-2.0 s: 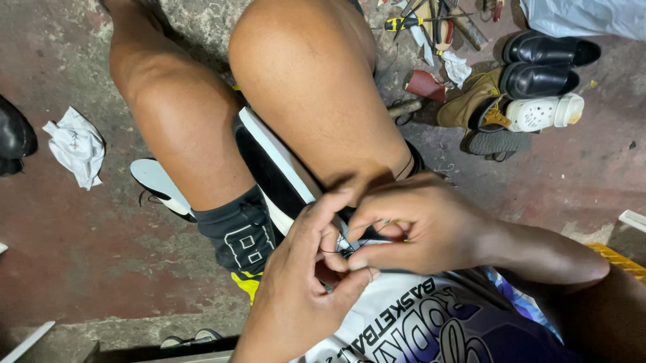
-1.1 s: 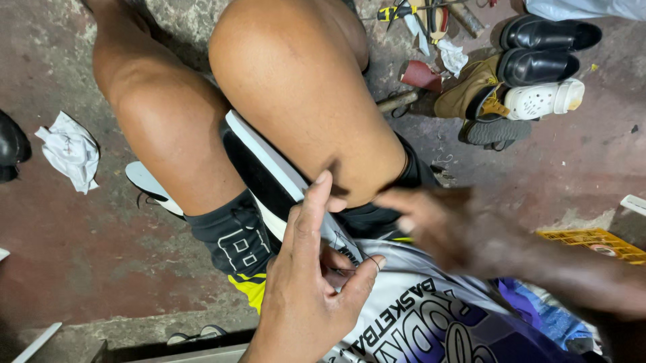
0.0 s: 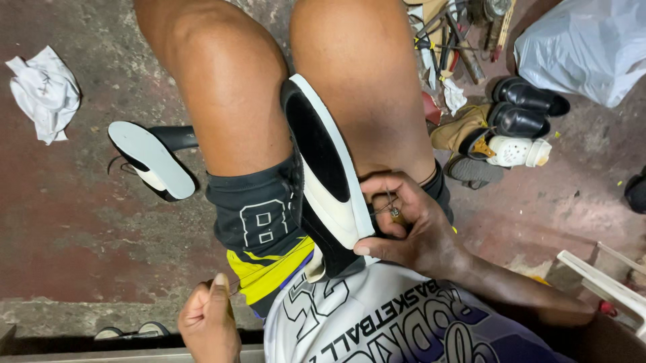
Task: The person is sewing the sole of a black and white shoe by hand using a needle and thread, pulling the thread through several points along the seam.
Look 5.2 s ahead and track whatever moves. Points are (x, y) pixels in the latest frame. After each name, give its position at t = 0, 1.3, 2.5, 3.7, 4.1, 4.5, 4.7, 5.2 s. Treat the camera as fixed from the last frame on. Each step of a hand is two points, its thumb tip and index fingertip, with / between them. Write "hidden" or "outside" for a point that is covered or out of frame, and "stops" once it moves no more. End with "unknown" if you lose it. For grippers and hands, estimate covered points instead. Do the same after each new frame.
black and white sneaker: (323, 179) (317, 186) (282, 190) (312, 179) (316, 176) (321, 188) stops
wooden-handled sewing awl: (395, 213) (415, 162) hidden (394, 237) (400, 215) (396, 203) (385, 209) (387, 209)
black thread: (382, 207) (420, 135) (446, 193) (384, 146) stops
left hand: (223, 275)/(219, 307) (315, 247)/(304, 259) (247, 278)/(263, 218) (290, 267)/(299, 218) (322, 257)/(316, 230) (342, 257)/(334, 238) (346, 260)/(338, 242) (351, 259)/(342, 240)
right hand: (361, 249)/(361, 194) (401, 175)/(411, 195) (492, 169)/(467, 183) (376, 236)/(354, 227) (394, 216)/(370, 206) (395, 205)/(371, 203) (393, 212)/(369, 207) (378, 211)/(367, 210)

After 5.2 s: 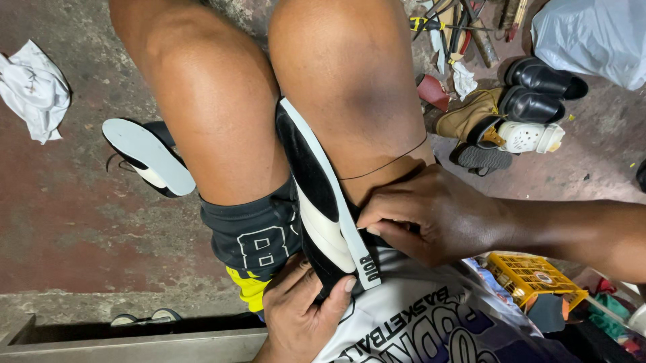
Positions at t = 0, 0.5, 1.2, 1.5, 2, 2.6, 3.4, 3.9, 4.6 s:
black and white sneaker: (323, 200) (321, 203) (368, 237) (367, 211) (341, 208) (321, 205) (319, 197) (319, 203) (325, 195)
black thread: (386, 164) (386, 164) (412, 179) (405, 177) (401, 164) (378, 149) (380, 153) stops
left hand: (350, 275)/(340, 255) (345, 291)/(328, 264) (332, 267)/(309, 253) (338, 284)/(310, 288) (279, 342)/(280, 343) (310, 249)/(321, 256) (323, 243)/(330, 242) (316, 250)/(326, 247) (371, 267)/(350, 251)
right hand: (379, 226)/(367, 226) (377, 226)/(376, 224) (426, 212)/(423, 205) (417, 210)/(413, 204) (392, 218)/(386, 215) (382, 239)/(370, 232) (379, 241)/(367, 228) (376, 242)/(393, 223) (415, 227)/(460, 215)

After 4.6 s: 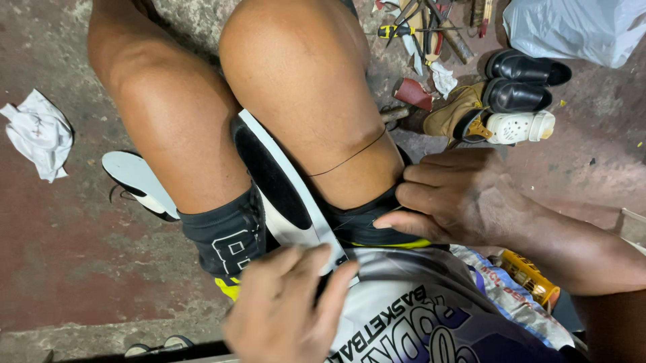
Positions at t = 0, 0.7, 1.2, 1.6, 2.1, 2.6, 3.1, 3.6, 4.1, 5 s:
black and white sneaker: (288, 197) (294, 192) (295, 194) (288, 191) (289, 193) (294, 193) (298, 206) (296, 205) (299, 209) (293, 217)
wooden-handled sewing awl: hidden hidden (389, 239) (353, 237) (359, 235) (365, 232) (371, 229) (364, 225) (363, 214) (360, 192)
black thread: (350, 157) (319, 230) (319, 235) (329, 235) (337, 252) (388, 171) (388, 178) (358, 215) (366, 195) (382, 157)
left hand: (338, 262)/(313, 247) (306, 242)/(302, 217) (312, 237)/(317, 204) (360, 262)/(318, 165) (366, 268)/(308, 168) (318, 261)/(303, 218) (291, 276)/(284, 291) (229, 295)/(218, 288) (283, 268)/(270, 297) (292, 276)/(281, 293)
right hand: (382, 220)/(425, 205) (455, 100)/(461, 100) (380, 254)/(374, 250) (348, 247)/(352, 233) (589, 31)/(609, 28) (377, 222)/(350, 201) (339, 264)/(336, 207) (331, 261)/(325, 197) (358, 272)/(338, 187) (345, 212)/(368, 224)

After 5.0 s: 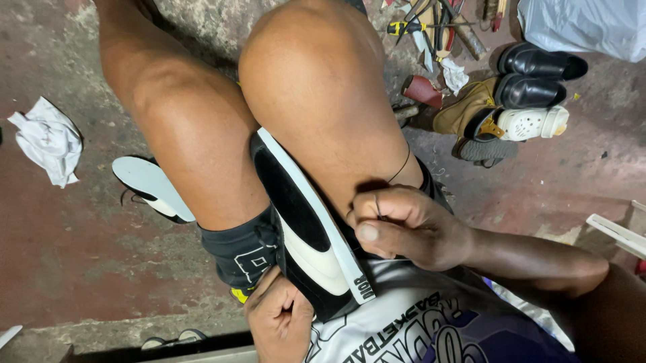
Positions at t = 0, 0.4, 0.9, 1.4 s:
black and white sneaker: (308, 224) (310, 218) (293, 205) (289, 223)
wooden-handled sewing awl: (378, 207) (379, 191) (387, 204) (364, 265)
left hand: (307, 283)/(296, 300) (304, 283)/(286, 308) (328, 288)/(314, 266) (270, 303)/(286, 259)
right hand: (363, 229)/(386, 239) (352, 214)/(386, 227) (390, 188)/(364, 211) (360, 262)/(329, 251)

